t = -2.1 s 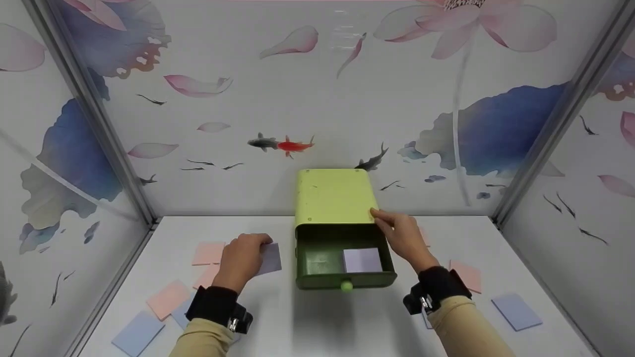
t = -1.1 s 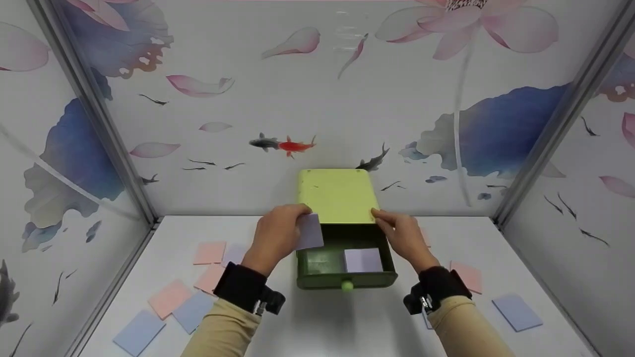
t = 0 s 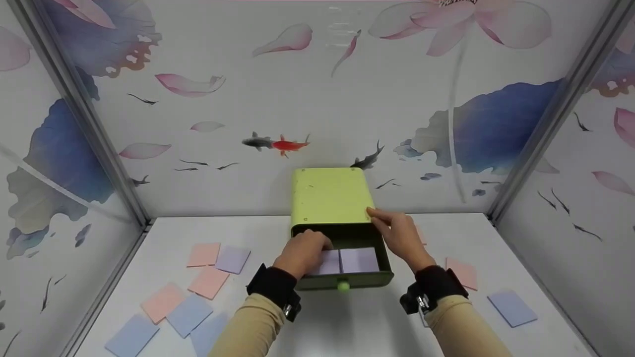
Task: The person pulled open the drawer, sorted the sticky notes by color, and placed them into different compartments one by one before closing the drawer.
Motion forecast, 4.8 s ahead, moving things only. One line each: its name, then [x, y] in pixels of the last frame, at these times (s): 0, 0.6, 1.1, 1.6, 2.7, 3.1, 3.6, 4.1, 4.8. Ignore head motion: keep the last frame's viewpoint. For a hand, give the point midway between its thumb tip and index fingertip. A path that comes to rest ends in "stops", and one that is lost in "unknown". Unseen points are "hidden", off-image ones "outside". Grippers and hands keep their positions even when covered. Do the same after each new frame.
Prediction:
purple sticky note pad: [232, 259] [232, 259] [232, 259] [232, 259] [232, 259] [252, 263] [264, 283] [266, 289] [267, 291]
left hand: [330, 252] [331, 252] [318, 240] [269, 251] [252, 277] [268, 279] [271, 280] stops

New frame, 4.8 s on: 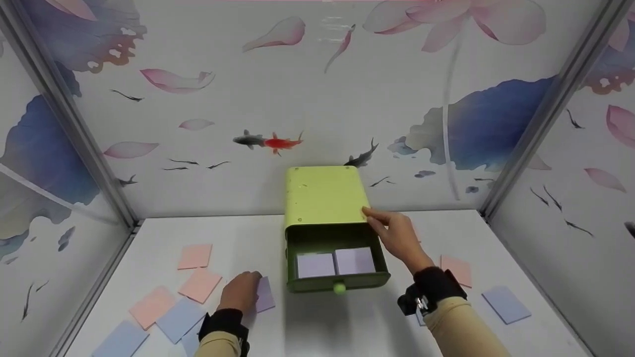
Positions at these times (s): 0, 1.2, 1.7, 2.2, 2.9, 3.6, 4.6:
purple sticky note pad: [261, 295] [253, 263] [253, 245] [277, 237] [317, 253] [321, 269] [321, 270]
left hand: [264, 286] [258, 248] [259, 227] [279, 217] [318, 229] [326, 248] [329, 244]

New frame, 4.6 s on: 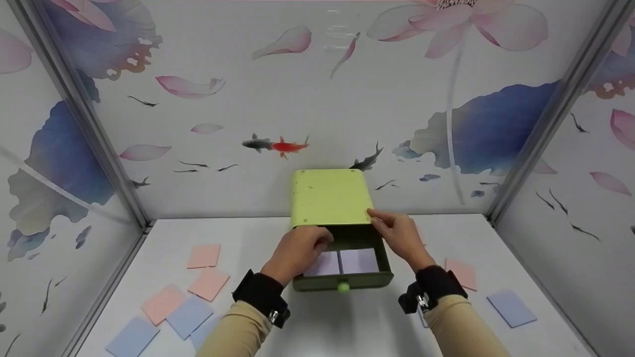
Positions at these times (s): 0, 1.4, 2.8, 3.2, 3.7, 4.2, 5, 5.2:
green top drawer with knob: [341, 262] [341, 261] [338, 243] [337, 237] [334, 232] stops
left hand: [333, 245] [348, 304] [350, 261] [348, 249] [345, 240] [341, 241] [319, 255] [324, 263]

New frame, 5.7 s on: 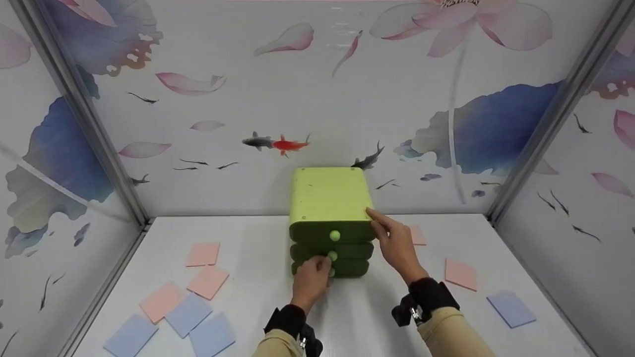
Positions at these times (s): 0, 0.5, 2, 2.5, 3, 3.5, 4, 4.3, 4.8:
green middle drawer with knob: [332, 252] [334, 252] [336, 260] [337, 270] stops
left hand: [335, 261] [337, 261] [343, 276] [346, 290] [345, 304] [341, 305] [314, 317] [292, 311] [286, 257]
right hand: [374, 216] [373, 218] [375, 216] [375, 216] [375, 216] [374, 215] [375, 216] [385, 221] [415, 244]

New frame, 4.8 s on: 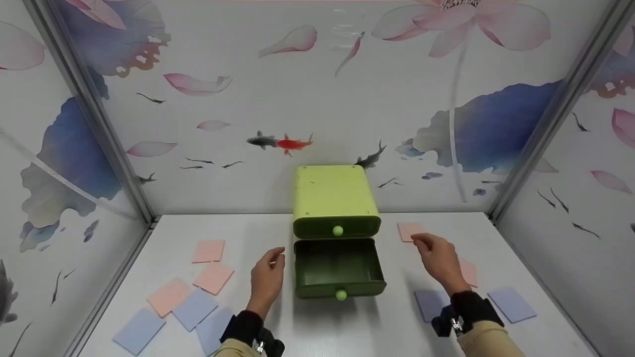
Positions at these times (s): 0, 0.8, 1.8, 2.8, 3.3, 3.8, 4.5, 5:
blue sticky note pad: [432, 304] [430, 305] [432, 310] [416, 270] [381, 253] [359, 265] [352, 271] [350, 273]
left hand: [290, 253] [298, 243] stops
right hand: [417, 240] [432, 304] [429, 298] [416, 256] [379, 240] [357, 253] [357, 265] [361, 267]

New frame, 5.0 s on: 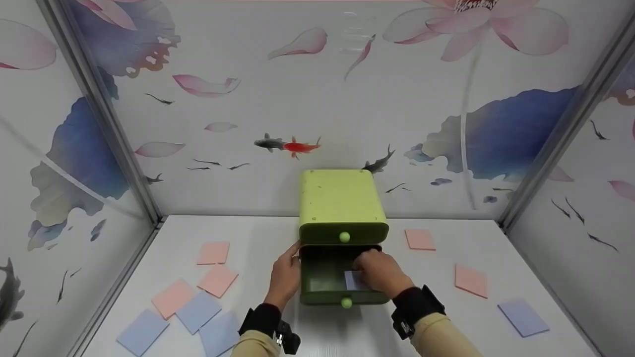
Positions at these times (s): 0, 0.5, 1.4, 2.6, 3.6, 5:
blue sticky note pad: [523, 317] [523, 317] [523, 317] [504, 314] [472, 318] [401, 259]
right hand: [367, 274] [369, 266] [457, 280] [502, 312] [483, 307] [405, 240]

